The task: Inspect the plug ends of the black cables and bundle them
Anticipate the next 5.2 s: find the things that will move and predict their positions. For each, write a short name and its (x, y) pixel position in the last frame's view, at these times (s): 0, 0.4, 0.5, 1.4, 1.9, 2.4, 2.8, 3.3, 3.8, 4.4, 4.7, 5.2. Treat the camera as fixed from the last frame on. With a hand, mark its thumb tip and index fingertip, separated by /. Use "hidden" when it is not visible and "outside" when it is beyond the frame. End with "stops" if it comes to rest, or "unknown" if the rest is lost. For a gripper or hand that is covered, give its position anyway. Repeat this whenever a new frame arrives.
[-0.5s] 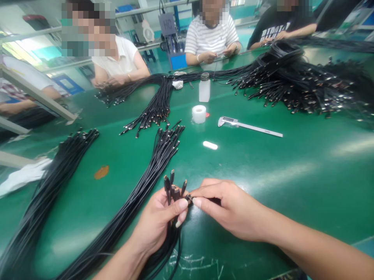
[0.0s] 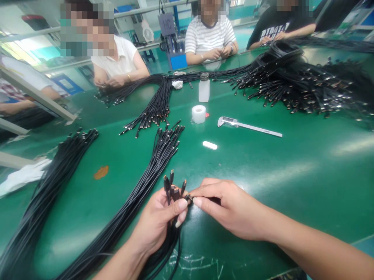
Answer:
left hand: (190, 199)/(183, 199) (189, 199)/(184, 198) (189, 198)/(185, 198) (188, 195)/(184, 190) (189, 198)/(185, 194) (190, 199)/(186, 196) (190, 200)/(186, 196) (190, 201)/(184, 198) (190, 201)/(184, 197) (192, 199)/(187, 194) (191, 201)/(187, 195) (191, 201)/(187, 197)
right hand: (196, 200)/(176, 204) (196, 199)/(178, 205) (196, 197)/(185, 210) (197, 192)/(190, 193) (194, 199)/(188, 211) (194, 199)/(191, 213) (194, 201)/(191, 214) (195, 201)/(190, 213) (197, 200)/(191, 214) (197, 197)/(183, 207) (196, 199)/(181, 208) (196, 200)/(184, 207)

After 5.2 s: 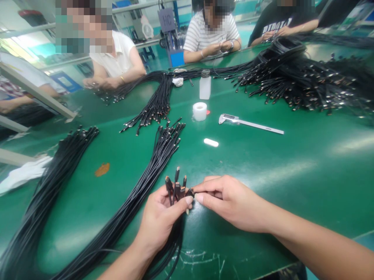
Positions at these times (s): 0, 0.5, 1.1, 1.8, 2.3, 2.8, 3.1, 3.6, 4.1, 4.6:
small bunch of black cables: (178, 226) (178, 227) (177, 225) (178, 228) (178, 228) (177, 228) (178, 231) stops
left hand: (192, 198)/(188, 194) (191, 199)/(187, 196) (192, 197)/(188, 192) (193, 202)/(189, 195) (194, 203)/(190, 194) (194, 198)/(188, 193) (196, 201)/(190, 196) (200, 206)/(194, 202) stops
right hand: (198, 197)/(185, 203) (198, 197)/(191, 209) (200, 196)/(188, 204) (197, 199)/(183, 203) (197, 198)/(185, 205) (200, 184)/(194, 179) (196, 192)/(196, 194) (204, 188)/(204, 196) (199, 192)/(195, 199) (204, 188)/(201, 195)

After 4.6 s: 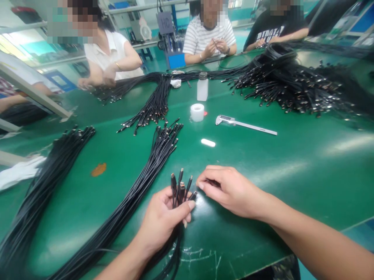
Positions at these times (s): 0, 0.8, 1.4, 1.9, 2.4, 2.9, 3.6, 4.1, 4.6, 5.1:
black pen-shaped trimming knife: (213, 184) (212, 185) (212, 185) (210, 188) (210, 188) (212, 187) (212, 184) (212, 195) stops
left hand: (196, 202)/(190, 199) (197, 200)/(190, 198) (197, 201)/(190, 197) (198, 202)/(192, 198) (198, 201)/(191, 198) (198, 204)/(192, 199) (195, 198)/(188, 194) (190, 195)/(184, 190) stops
right hand: (202, 186)/(199, 193) (201, 186)/(197, 193) (201, 188)/(197, 196) (199, 191)/(195, 198) (199, 191)/(196, 197) (201, 189)/(198, 197) (201, 189)/(200, 187) (196, 196)/(186, 210) (195, 197)/(191, 210) (195, 194)/(192, 209)

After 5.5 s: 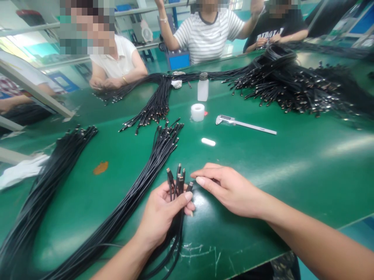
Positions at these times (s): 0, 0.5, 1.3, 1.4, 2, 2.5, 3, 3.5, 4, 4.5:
small bunch of black cables: (176, 222) (176, 221) (179, 224) (180, 225) (179, 223) (178, 221) (176, 224) (179, 228) stops
left hand: (194, 192)/(187, 189) (193, 191)/(187, 186) (197, 196)/(191, 195) (198, 199)/(190, 197) (193, 195)/(190, 192) (187, 186)/(187, 186) (192, 193)/(181, 187) (195, 197)/(184, 192) stops
right hand: (198, 179)/(192, 189) (198, 180)/(188, 186) (198, 185)/(192, 178) (196, 187)/(191, 180) (197, 190)/(198, 190) (200, 181)/(202, 185) (199, 187)/(199, 189) (197, 186)/(192, 188) (199, 187)/(195, 191) (198, 184)/(196, 187)

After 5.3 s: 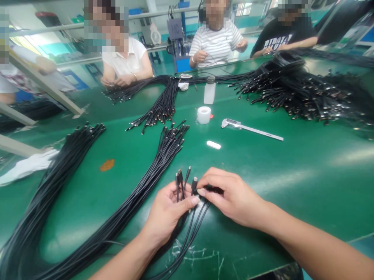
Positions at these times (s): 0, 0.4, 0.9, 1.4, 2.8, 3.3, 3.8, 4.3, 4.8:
left hand: (201, 199)/(191, 193) (199, 195)/(192, 194) (198, 192)/(195, 190) (200, 197)/(197, 204) (196, 193)/(194, 205) (196, 193)/(195, 199) (196, 192)/(194, 200) (189, 185)/(203, 198) (198, 194)/(201, 205)
right hand: (202, 191)/(198, 193) (204, 187)/(201, 192) (202, 188)/(201, 189) (201, 191)/(196, 187) (201, 192)/(204, 192) (201, 192)/(204, 191) (200, 193)/(199, 185) (199, 191)/(201, 192) (201, 190)/(201, 191)

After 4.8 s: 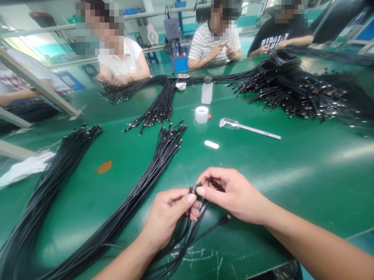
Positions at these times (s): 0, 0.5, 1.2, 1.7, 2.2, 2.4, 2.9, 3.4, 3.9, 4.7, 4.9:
bunch of black cables: hidden hidden hidden hidden hidden hidden (141, 166) (145, 175) (169, 182) (174, 178) (175, 178)
black pen-shaped trimming knife: (217, 185) (218, 171) (220, 179) (218, 172) (220, 169) (214, 164) (203, 155) (207, 149) (207, 148) (196, 152) (197, 151)
left hand: (196, 195)/(199, 206) (199, 197)/(198, 196) outside outside/(148, 247) (133, 195)/(122, 191) (134, 187)/(125, 180) (140, 161)/(137, 163) (174, 156)/(164, 157) (199, 167)/(192, 164) (187, 161)/(187, 164) (188, 161)/(189, 164)
right hand: (199, 191)/(199, 191) (204, 174)/(202, 169) (199, 163)/(207, 171) (200, 163)/(198, 160) (204, 152)/(198, 149) (198, 156)/(196, 152) (191, 144)/(191, 144) (196, 133)/(198, 139) (197, 133)/(197, 139) (183, 156)/(183, 159) (184, 155)/(183, 158)

